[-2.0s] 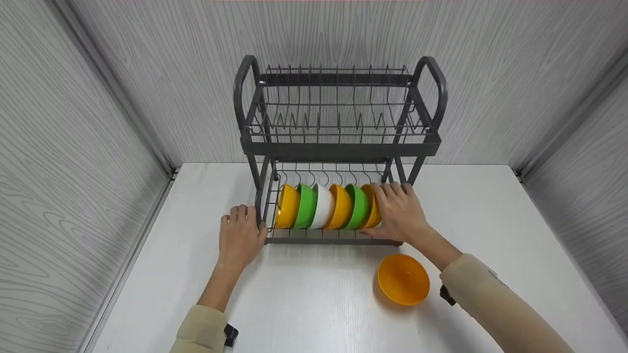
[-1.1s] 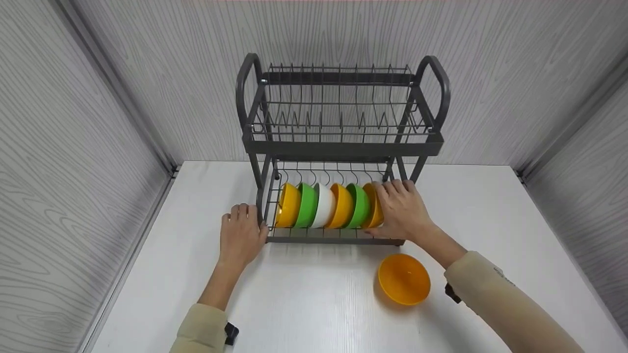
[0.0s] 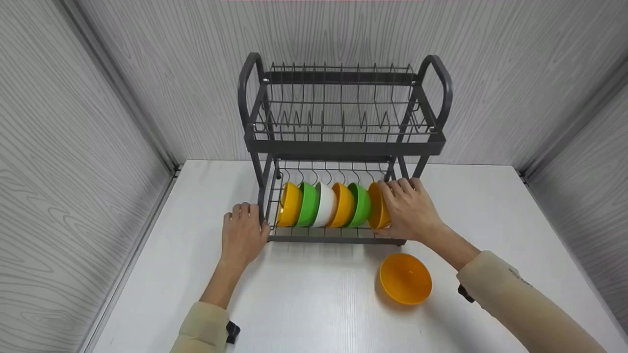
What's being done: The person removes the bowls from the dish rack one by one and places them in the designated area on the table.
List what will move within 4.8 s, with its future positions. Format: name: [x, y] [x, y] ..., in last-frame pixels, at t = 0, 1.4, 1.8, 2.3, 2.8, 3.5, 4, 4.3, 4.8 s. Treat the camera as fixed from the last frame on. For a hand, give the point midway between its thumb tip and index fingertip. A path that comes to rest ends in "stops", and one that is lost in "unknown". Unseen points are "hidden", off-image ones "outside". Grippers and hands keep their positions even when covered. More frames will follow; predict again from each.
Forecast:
orange plastic bowl: [379, 205] [389, 206] [388, 209] [390, 212] [392, 215] [396, 224] [399, 231] [400, 237] [402, 247]
right hand: [372, 203] [383, 203] [383, 205] [387, 210] [389, 213] [395, 221] [400, 230] [401, 235] [404, 244]

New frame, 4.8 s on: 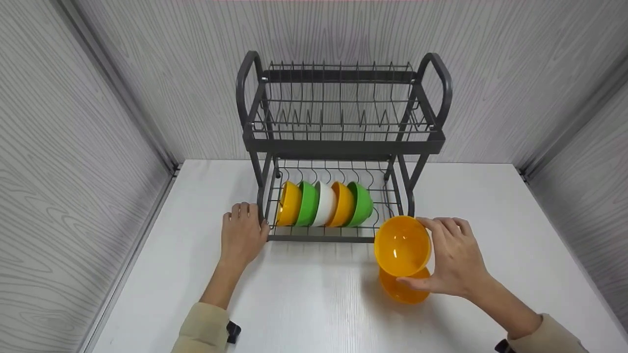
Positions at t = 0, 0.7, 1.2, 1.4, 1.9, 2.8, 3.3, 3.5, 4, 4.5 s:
orange plastic bowl: [402, 246] [411, 255] [414, 263] [412, 267] [410, 271] [407, 274] stops
right hand: [404, 243] [412, 251] [416, 259] [414, 263] [411, 269] [409, 273] stops

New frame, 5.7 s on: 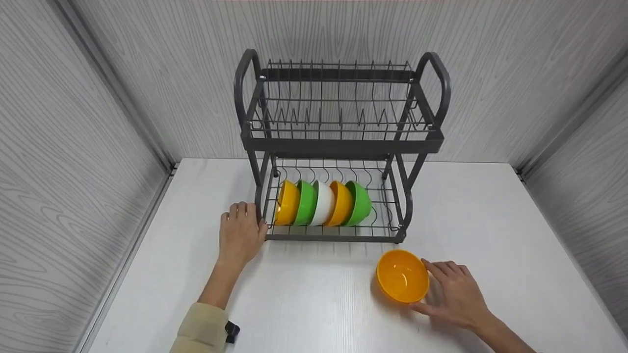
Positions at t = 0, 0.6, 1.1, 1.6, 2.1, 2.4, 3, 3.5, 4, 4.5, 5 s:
right hand: [410, 278] [411, 269] [408, 258] [396, 246] [380, 233] [370, 225] [360, 211] [352, 202] [350, 198] [345, 199] [344, 199]

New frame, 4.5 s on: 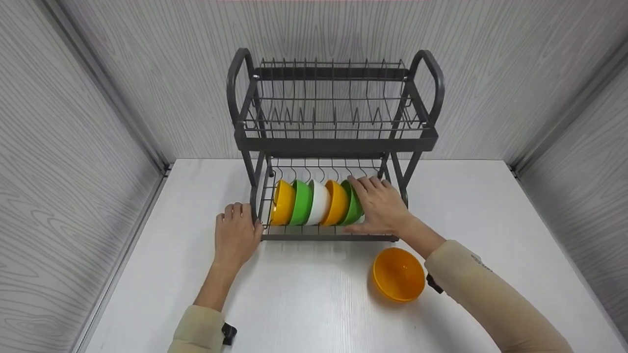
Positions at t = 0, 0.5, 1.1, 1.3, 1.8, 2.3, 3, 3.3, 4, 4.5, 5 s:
green plastic bowl: [353, 203] [352, 202] [352, 202] [352, 202] [352, 203] [353, 202] [355, 202] [357, 201] [363, 200] [368, 201] [373, 203]
right hand: [341, 198] [340, 198] [340, 197] [340, 198] [340, 197] [341, 196] [345, 196] [347, 196] [353, 196] [361, 195] [367, 198]

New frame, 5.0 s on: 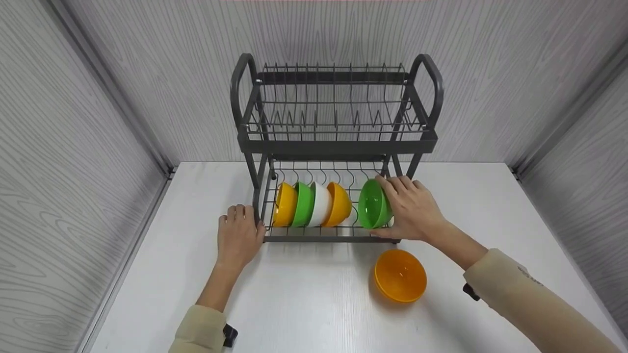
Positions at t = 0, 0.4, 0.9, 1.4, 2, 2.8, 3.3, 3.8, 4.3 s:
green plastic bowl: [374, 204] [377, 207] [380, 210] [380, 216] [377, 223] [366, 235] [360, 240] [355, 245] [352, 247]
left hand: [252, 212] [252, 212] [252, 211] [253, 209] [277, 216] [320, 243] [333, 256] [336, 261] [332, 263]
right hand: [369, 199] [373, 201] [378, 207] [379, 212] [376, 220] [367, 232] [361, 237] [356, 241] [355, 243]

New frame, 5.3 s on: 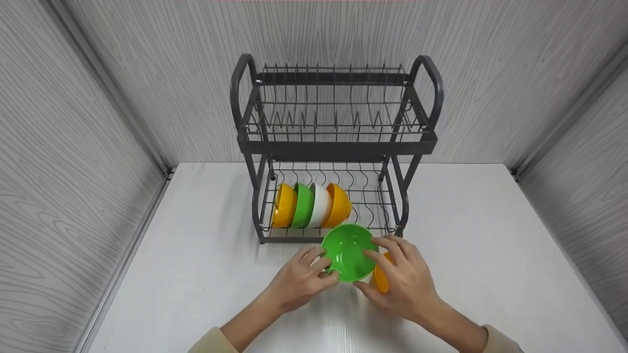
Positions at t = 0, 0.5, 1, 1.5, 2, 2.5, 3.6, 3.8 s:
green plastic bowl: [349, 252] [349, 257] [350, 262] [348, 268] [346, 274] [347, 279] stops
left hand: [329, 267] [329, 271] [329, 277] [328, 281] [326, 287] stops
right hand: [357, 264] [352, 276] [352, 281] [350, 288] [346, 296] [348, 301] stops

